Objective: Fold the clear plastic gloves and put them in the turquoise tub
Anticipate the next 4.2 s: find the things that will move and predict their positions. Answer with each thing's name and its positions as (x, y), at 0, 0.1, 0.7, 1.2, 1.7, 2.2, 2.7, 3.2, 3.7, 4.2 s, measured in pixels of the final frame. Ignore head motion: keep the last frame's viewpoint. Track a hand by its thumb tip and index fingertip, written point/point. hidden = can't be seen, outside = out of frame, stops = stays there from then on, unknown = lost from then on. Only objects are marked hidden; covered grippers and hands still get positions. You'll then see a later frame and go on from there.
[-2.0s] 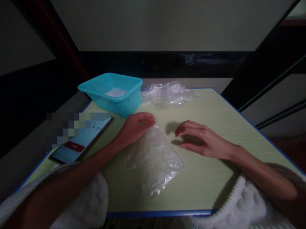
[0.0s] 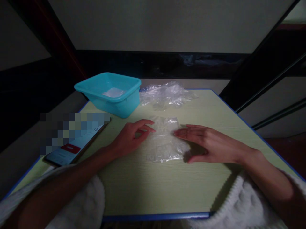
clear plastic glove: (165, 139) (165, 140) (164, 140) (164, 140) (163, 139) (163, 139) (165, 138) (166, 141) (165, 128) (164, 127)
left hand: (150, 131)/(155, 125) (151, 133)/(156, 128) (149, 132)/(153, 131) (148, 134)/(152, 133) (148, 134)/(151, 134) (154, 140)/(163, 136) (147, 134)/(153, 136) (148, 137)/(152, 140) (145, 133)/(149, 126) (147, 133)/(146, 120)
right hand: (186, 162)/(173, 135) (187, 162)/(174, 137) (189, 156)/(175, 139) (192, 154)/(174, 139) (188, 150)/(175, 139) (185, 142)/(172, 138) (185, 141)/(174, 141) (189, 142)/(178, 143) (178, 128)/(183, 133) (179, 124)/(181, 115)

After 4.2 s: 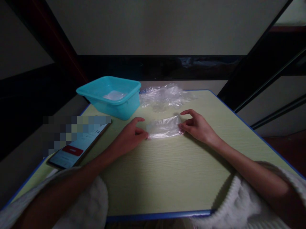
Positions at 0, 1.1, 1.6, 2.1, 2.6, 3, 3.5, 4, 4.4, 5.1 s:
clear plastic glove: (164, 128) (163, 131) (161, 131) (161, 131) (162, 135) (162, 137) (161, 137) stops
left hand: (148, 134)/(146, 122) (150, 135)/(147, 120) (150, 134)/(148, 120) (149, 130)/(147, 122) (164, 145)/(164, 130) (172, 154)/(161, 131) (166, 153)/(154, 131) (160, 153)/(150, 132) (158, 155)/(148, 133) (158, 156)/(147, 131)
right hand: (179, 125)/(181, 116) (182, 126)/(177, 117) (170, 135)/(169, 122) (166, 141)/(168, 123) (161, 149)/(162, 127) (159, 150)/(161, 128) (160, 151)/(162, 127) (160, 150)/(163, 126) (162, 151)/(162, 126) (167, 152)/(167, 125)

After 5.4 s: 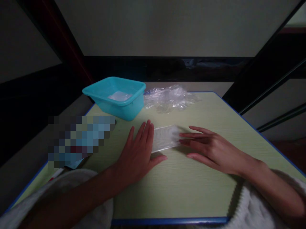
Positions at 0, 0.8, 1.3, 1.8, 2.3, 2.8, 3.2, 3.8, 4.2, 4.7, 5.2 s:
clear plastic glove: (164, 138) (173, 137) (173, 138) (174, 137) (172, 142) (171, 139) (168, 134) (168, 133) stops
left hand: (164, 155)/(152, 127) (164, 150)/(168, 134) (164, 149)/(168, 135) (165, 149)/(169, 137) (162, 133)/(159, 122) (171, 135)/(172, 136) (166, 131)/(163, 134) (164, 133)/(161, 133) (156, 126)/(162, 129) (154, 129)/(163, 128) (157, 130)/(165, 128)
right hand: (186, 156)/(178, 147) (191, 123)/(188, 120) (184, 124)/(187, 125) (183, 120)/(188, 121) (180, 126)/(186, 113) (181, 123)/(188, 111) (176, 130)/(178, 124) (174, 133)/(175, 132) (177, 130)/(176, 130) (177, 129)/(178, 129) (175, 135)/(177, 129)

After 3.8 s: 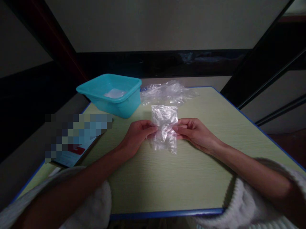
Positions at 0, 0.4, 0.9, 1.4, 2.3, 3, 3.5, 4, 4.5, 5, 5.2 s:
clear plastic glove: (164, 129) (166, 127) (166, 128) (166, 128) (167, 130) (167, 130) (166, 131) (169, 132) (170, 132) (168, 134) (168, 135)
left hand: (160, 129)/(157, 129) (153, 122)/(158, 125) (151, 125)/(160, 124) (154, 127)/(162, 125) (151, 127)/(156, 125) (155, 128)/(155, 128) (157, 131)/(155, 130) (168, 133)/(159, 133) (167, 133)/(159, 133) (164, 132)/(154, 126) (166, 134)/(155, 125)
right hand: (170, 129)/(171, 128) (172, 126)/(172, 125) (173, 125)/(174, 125) (171, 130)/(173, 125) (172, 125)/(175, 125) (172, 126)/(174, 125) (170, 128)/(173, 126) (169, 130)/(171, 128) (170, 135)/(172, 127) (169, 140)/(169, 130) (169, 141)/(168, 131)

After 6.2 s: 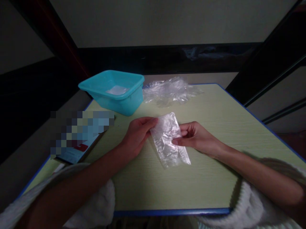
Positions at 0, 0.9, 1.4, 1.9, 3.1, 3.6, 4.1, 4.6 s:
clear plastic glove: (169, 140) (171, 133) (170, 133) (172, 130) (172, 139) (172, 136) (172, 136) (174, 133)
left hand: (161, 120)/(159, 123) (172, 131)/(170, 129) (168, 134)/(167, 133) (168, 131)/(168, 132) (160, 130)/(167, 121) (160, 124)/(163, 118) (168, 133)/(165, 134) (161, 131)/(166, 130)
right hand: (171, 144)/(167, 140) (172, 141)/(170, 131) (172, 140)/(170, 132) (173, 135)/(176, 130) (180, 127)/(180, 127) (178, 130)/(180, 124) (176, 132)/(177, 122) (178, 130)/(181, 120)

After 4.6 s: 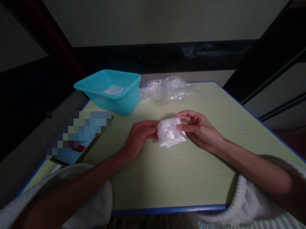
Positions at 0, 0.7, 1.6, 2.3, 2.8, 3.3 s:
clear plastic glove: (171, 132) (170, 133) (165, 126) (166, 126) (166, 126) (160, 115)
left hand: (157, 130)/(162, 128) (162, 126)/(164, 130) (163, 130)/(159, 121) (163, 131)/(165, 124) (164, 134)/(162, 119) (157, 125)/(154, 107)
right hand: (175, 129)/(177, 119) (175, 130)/(177, 120) (171, 132)/(167, 119) (170, 133)/(166, 119) (171, 135)/(165, 115) (164, 125)/(163, 102)

